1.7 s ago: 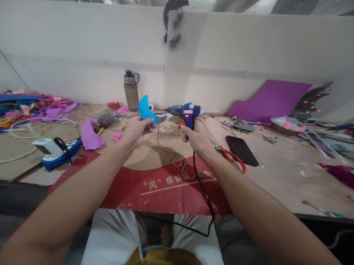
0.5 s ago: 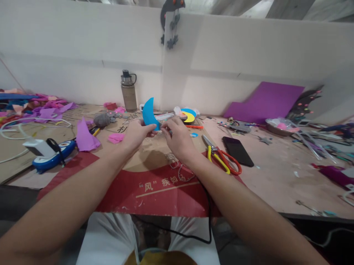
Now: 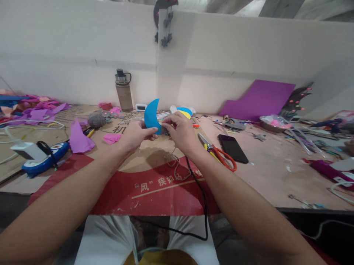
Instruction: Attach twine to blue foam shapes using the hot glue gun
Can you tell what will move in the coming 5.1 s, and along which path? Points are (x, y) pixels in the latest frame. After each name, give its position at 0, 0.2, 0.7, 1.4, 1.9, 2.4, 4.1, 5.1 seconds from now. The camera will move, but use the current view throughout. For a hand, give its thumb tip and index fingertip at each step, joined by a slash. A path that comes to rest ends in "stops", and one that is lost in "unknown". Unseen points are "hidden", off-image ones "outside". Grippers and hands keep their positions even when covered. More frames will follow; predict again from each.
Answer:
blue foam crescent with twine: (151, 117) (153, 117) (155, 118) (163, 133) (158, 140) (157, 140) (136, 123) (136, 125)
blue hot glue gun: hidden (176, 137) (176, 137) (176, 137) hidden hidden (173, 133) (168, 121)
left hand: (160, 129)/(157, 128) (161, 130)/(159, 129) (162, 132)/(161, 131) (155, 119)/(155, 125) (158, 124)/(156, 124) (158, 126)/(157, 127) (143, 117)/(140, 119) (143, 122)/(140, 125)
right hand: (164, 123)/(163, 127) (164, 123)/(164, 127) (168, 127)/(168, 126) (168, 120)/(172, 126) (160, 125)/(166, 132) (159, 128)/(161, 131) (173, 141)/(175, 141) (165, 132)/(164, 121)

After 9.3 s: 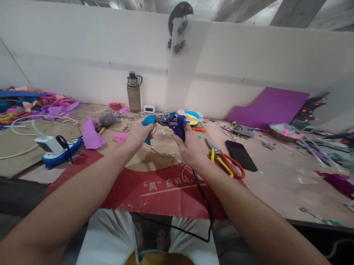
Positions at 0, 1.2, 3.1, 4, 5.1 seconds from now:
blue foam crescent with twine: (149, 125) (151, 126) (151, 124) (150, 125) (160, 130)
blue hot glue gun: (177, 124) (181, 122) (186, 131) (190, 140) hidden
left hand: (155, 126)/(153, 129) (157, 128)/(154, 129) (158, 126)/(156, 127) (157, 123)/(154, 125) (163, 134)/(161, 136)
right hand: (175, 134)/(175, 123) (179, 133)/(179, 121) (185, 134)/(190, 135) (160, 133)/(165, 129) (169, 121)/(171, 124)

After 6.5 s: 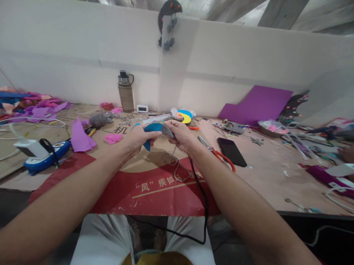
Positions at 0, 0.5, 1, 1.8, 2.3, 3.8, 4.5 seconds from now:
blue foam crescent with twine: (153, 129) (150, 128) (152, 128) (157, 127) (149, 115) (146, 115) (153, 116)
left hand: (162, 133)/(156, 136) (161, 130)/(154, 133) (161, 137)/(160, 127) (156, 120)/(153, 131) (154, 122)/(150, 126) (154, 121)/(152, 125) (160, 126)/(156, 128)
right hand: (163, 121)/(167, 128) (163, 120)/(166, 127) (164, 123)/(172, 129) (162, 132)/(161, 132) (160, 134)/(158, 125) (159, 130)/(157, 131) (164, 123)/(165, 127)

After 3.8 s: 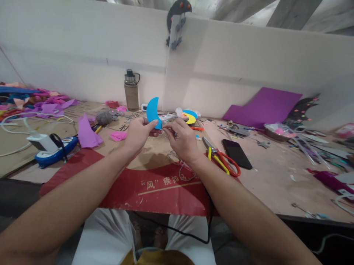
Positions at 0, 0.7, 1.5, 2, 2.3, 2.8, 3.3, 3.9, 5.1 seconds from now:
blue foam crescent with twine: (153, 113) (160, 115) (163, 115) (160, 116) (167, 128) (165, 138) (162, 141) (164, 139) (139, 121)
left hand: (161, 120)/(158, 123) (167, 125)/(163, 126) (168, 126)/(164, 124) (163, 122)/(163, 124) (158, 116)/(159, 125) (163, 127)/(161, 130) (165, 128)/(162, 127) (166, 124)/(167, 128) (146, 115)/(143, 114)
right hand: (166, 129)/(163, 130) (170, 122)/(171, 125) (172, 126)/(176, 124) (167, 121)/(168, 122) (170, 122)/(173, 126) (165, 126)/(168, 133) (162, 130)/(166, 137) (168, 123)/(173, 131) (158, 138)/(159, 145)

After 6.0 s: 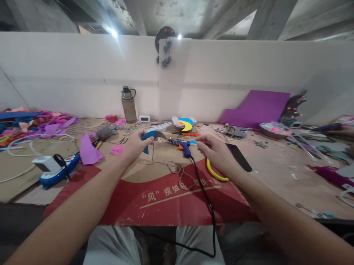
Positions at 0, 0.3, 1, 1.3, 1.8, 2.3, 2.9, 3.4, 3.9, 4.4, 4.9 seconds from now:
scissors with yellow and red handles: (215, 166) (213, 162) (216, 142) (190, 150) (189, 150) (189, 151) (188, 152) (202, 139) (205, 153) (209, 152) (209, 152)
left hand: (155, 138)/(150, 139) (156, 137)/(152, 138) (155, 138)/(152, 136) (154, 140)/(151, 138) (158, 144)/(155, 143) (158, 146)/(156, 144) (159, 146)/(157, 145) (155, 140)/(151, 138) (154, 140)/(151, 138) (151, 137)/(148, 136) (154, 138)/(151, 136)
right hand: (198, 143)/(196, 143) (219, 169)/(221, 165) (205, 155)/(203, 134) (179, 155)/(178, 148) (181, 158)/(178, 157) (179, 158)/(177, 159) (178, 159)/(178, 161) (191, 135)/(193, 142) (206, 151)/(211, 151) (175, 137)/(175, 144) (163, 144)/(165, 144)

